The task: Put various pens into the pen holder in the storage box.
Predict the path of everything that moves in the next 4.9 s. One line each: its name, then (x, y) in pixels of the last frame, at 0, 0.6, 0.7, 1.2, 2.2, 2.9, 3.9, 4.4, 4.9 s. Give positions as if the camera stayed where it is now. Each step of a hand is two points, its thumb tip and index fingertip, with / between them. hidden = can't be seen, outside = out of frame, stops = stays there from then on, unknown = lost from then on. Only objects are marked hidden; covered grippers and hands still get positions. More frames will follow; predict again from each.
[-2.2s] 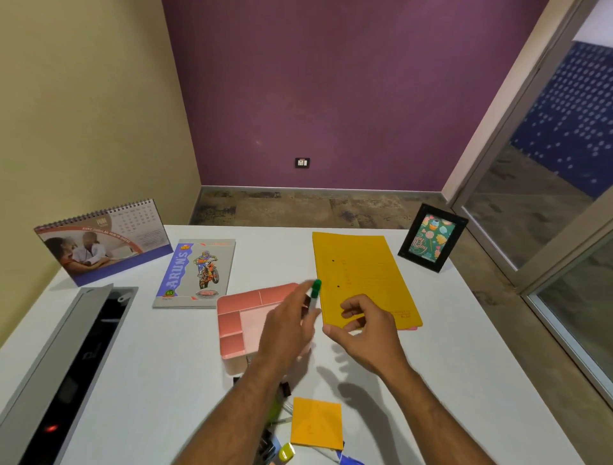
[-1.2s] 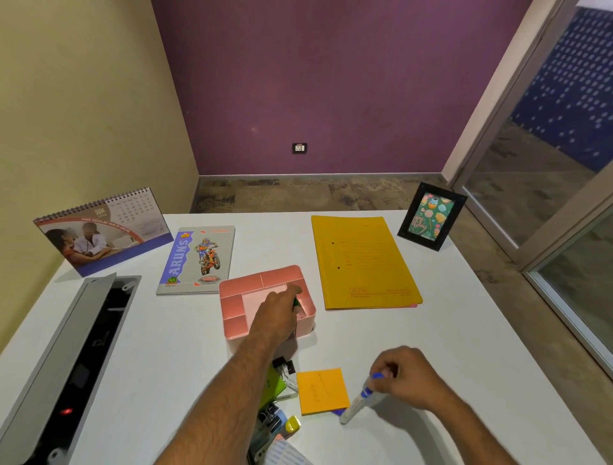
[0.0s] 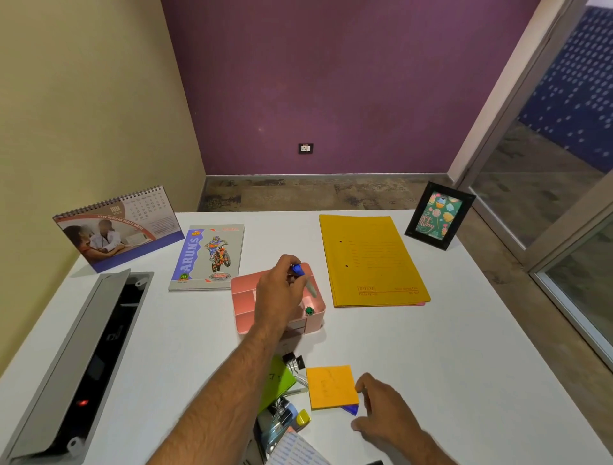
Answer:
blue-capped marker: (305, 280) (305, 292) (305, 295) (305, 304) stops
blue-capped marker: (350, 409) (353, 403) (351, 391) (355, 342) (314, 296) hidden (320, 294) stops
black-capped marker: (375, 463) (375, 463) (375, 463) (375, 463) outside (348, 325) (317, 301) stops
left hand: (308, 279)/(300, 265) (305, 298)/(307, 290) (305, 298)/(309, 289) (349, 346)/(352, 323) (316, 298)/(316, 292) (345, 331)/(346, 306) (317, 372)/(312, 365) outside outside
right hand: (349, 428)/(356, 395) (367, 409)/(360, 391) (374, 404)/(365, 389) (354, 337)/(362, 332) outside/(383, 463) (363, 324)/(367, 312) (323, 301)/(322, 294) (325, 319)/(327, 306) (340, 377)/(343, 367)

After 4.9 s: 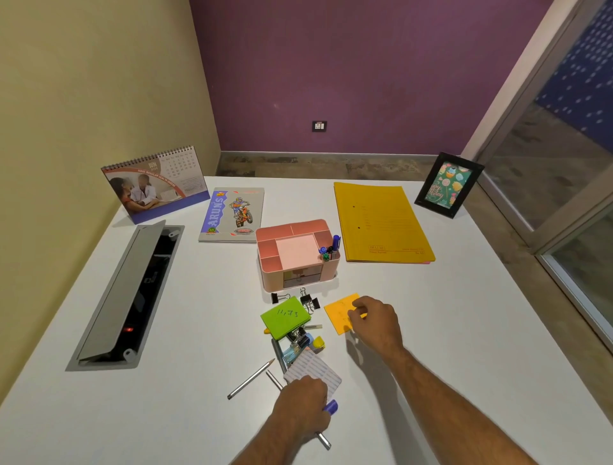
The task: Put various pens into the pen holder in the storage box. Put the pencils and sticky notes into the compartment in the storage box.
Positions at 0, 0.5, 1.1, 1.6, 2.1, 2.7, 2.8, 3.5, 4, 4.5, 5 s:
blue-capped marker: (329, 408) (332, 407) (350, 359) (353, 261) (336, 229) (321, 245) (322, 245) stops
silver pencil: (278, 383) (278, 383) (278, 383) (278, 383) (278, 383) (278, 383) (278, 383) (243, 363) (246, 279) (257, 211) (282, 215)
silver pencil: (251, 379) (251, 379) (251, 379) (251, 379) (251, 379) (251, 379) (251, 379) (251, 379) (251, 379) (251, 379) (248, 338)
left hand: (325, 411)/(319, 404) (328, 418)/(324, 401) (353, 360)/(350, 356) (283, 310)/(276, 303) (233, 336)/(218, 315) (234, 334)/(221, 315) (234, 335)/(221, 315) (237, 337)/(221, 312) (232, 331)/(225, 324) (254, 365)/(235, 364) (240, 340)/(239, 346)
right hand: (352, 309)/(355, 303) (355, 327)/(357, 323) (338, 340)/(342, 338) (353, 256)/(359, 249) (330, 230)/(335, 227) (327, 247)/(325, 242) (323, 245)/(321, 238) (266, 396)/(272, 390) (287, 290)/(285, 292) (291, 215)/(290, 213) (290, 221)/(290, 221)

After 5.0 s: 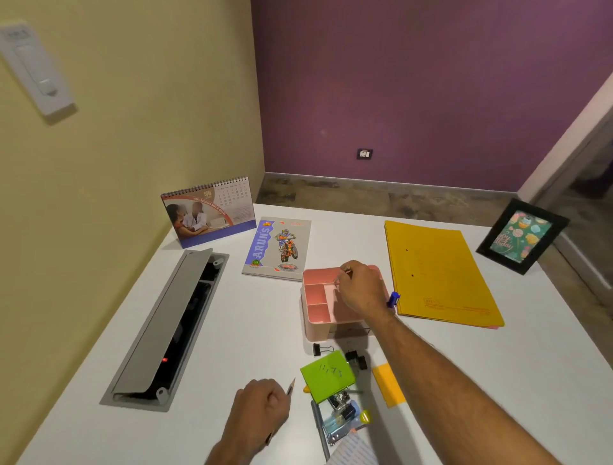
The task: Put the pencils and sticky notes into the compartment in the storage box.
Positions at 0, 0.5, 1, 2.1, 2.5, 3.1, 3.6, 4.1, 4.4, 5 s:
silver pencil: (345, 274) (342, 274) hidden hidden (328, 274) stops
silver pencil: (286, 398) (303, 299) (325, 287) (333, 278) (349, 274) stops
yellow-capped pen: (306, 389) (306, 389) (306, 389) (311, 386) (312, 367) (326, 329) (346, 256) (336, 269) (314, 272) (314, 272)
dark grey pen: (320, 430) (320, 430) (320, 430) (320, 430) (320, 430) (320, 430) (321, 426) (293, 433) (311, 377) (316, 318)
left hand: (279, 401)/(278, 409) (305, 304)/(305, 307) (327, 291)/(328, 290) (317, 394)/(307, 385) (312, 363)/(302, 372) (319, 330)/(314, 338) (322, 412)/(303, 400) (312, 395)/(307, 390) (307, 385)/(312, 384) (324, 322)/(326, 309)
right hand: (345, 270)/(343, 269) (342, 275)/(343, 273) (328, 278)/(328, 277) (340, 280)/(338, 277) (332, 318)/(329, 315) (322, 337)/(319, 328) (344, 258)/(343, 251) (338, 272)/(337, 266) (342, 278)/(337, 269) (322, 316)/(324, 308)

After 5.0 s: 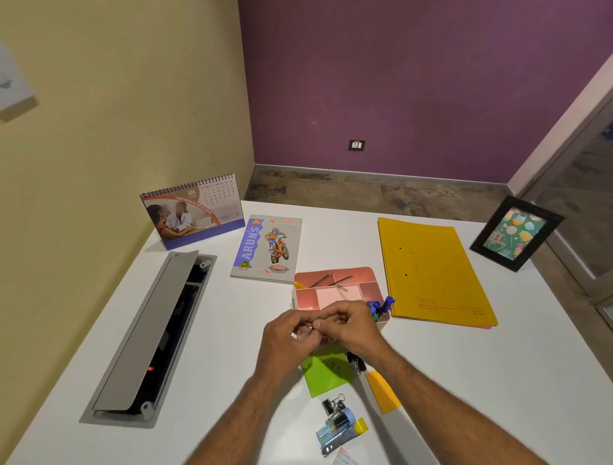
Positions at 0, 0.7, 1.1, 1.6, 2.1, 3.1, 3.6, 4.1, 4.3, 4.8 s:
dark grey pen: (308, 327) (327, 273) (321, 280) (330, 279) stops
green sticky note pad: (328, 372) (328, 372) (328, 372) (328, 372) (328, 370) (375, 248) (363, 272) (363, 282) stops
orange sticky note pad: (384, 391) (384, 391) (384, 391) (384, 391) (384, 391) (407, 377) (412, 378) (403, 385) (399, 386) (397, 377)
left hand: (317, 332)/(318, 319) (288, 378)/(273, 352) (289, 378)/(275, 353) (294, 389)/(279, 354) (318, 375)/(306, 373) (360, 249)/(360, 243) (352, 279)/(359, 260) (356, 274)/(358, 260) (360, 284)/(362, 270) (368, 319)/(362, 312)
right hand: (314, 326)/(316, 318) (336, 261)/(341, 254) (335, 278)/(334, 275) (340, 344)/(338, 346) (349, 387)/(338, 373) (387, 381)/(413, 366) (394, 387)/(420, 368) (403, 385)/(416, 373) (383, 395)/(410, 371) (394, 379)/(403, 375)

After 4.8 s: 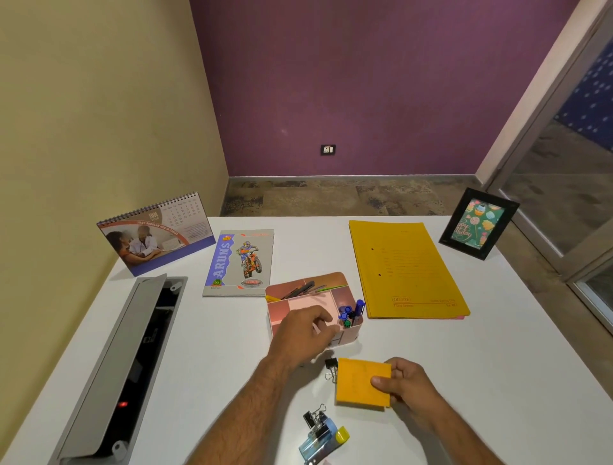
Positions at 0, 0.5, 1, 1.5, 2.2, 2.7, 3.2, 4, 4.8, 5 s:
orange sticky note pad: (363, 383) (349, 326) (332, 270) (337, 279) (330, 285) stops
pink sticky note pad with printed white back: hidden hidden hidden hidden (357, 442) (370, 382) (347, 307) (331, 278) (327, 283) (327, 283)
left hand: (338, 326)/(332, 319) (337, 312)/(330, 319) (330, 258)/(324, 258) (320, 289)/(324, 285) (322, 312)/(324, 294) (357, 351)/(347, 330) (336, 291)/(339, 287) (319, 276)/(320, 274) (316, 293)/(315, 288) (319, 309)/(311, 308)
right hand: (371, 382)/(380, 377) (365, 371)/(370, 362) outside/(366, 453) (366, 459)/outside (370, 445)/(377, 433) (378, 393)/(392, 386) (378, 375)/(379, 372) (361, 400)/(372, 370) (360, 400)/(373, 367) (359, 400)/(367, 378)

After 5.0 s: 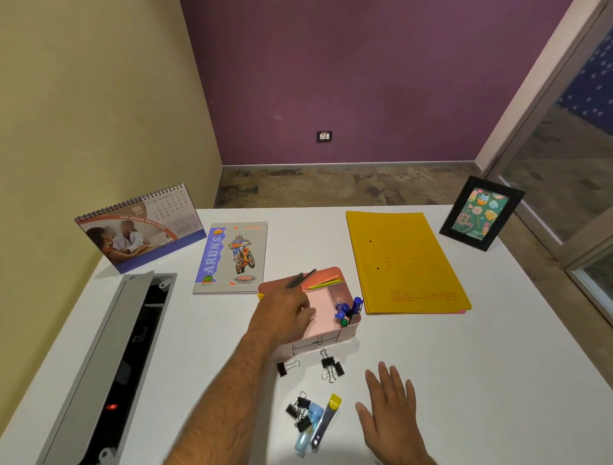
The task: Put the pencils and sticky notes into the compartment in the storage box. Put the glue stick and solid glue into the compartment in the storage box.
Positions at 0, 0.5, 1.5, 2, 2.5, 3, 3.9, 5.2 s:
yellow-capped glue stick: (326, 421) (322, 433) (317, 352) (258, 295) (266, 313) (270, 318) stops
light blue glue bottle: (307, 430) (307, 430) (307, 430) (303, 427) (312, 430) (323, 367) (275, 310) (276, 341)
left hand: (314, 308)/(306, 306) (305, 346)/(307, 332) (320, 356)/(318, 332) (276, 309)/(265, 281) (278, 324)/(270, 299) (283, 326)/(281, 298) (282, 321)/(279, 298) (260, 374)/(247, 355)
right hand: (357, 400)/(365, 376) (335, 428)/(329, 414) (310, 341)/(315, 340) (321, 440)/(310, 408) (326, 430)/(318, 413) (324, 371)/(332, 358) (323, 419)/(324, 391) (320, 369)/(319, 368)

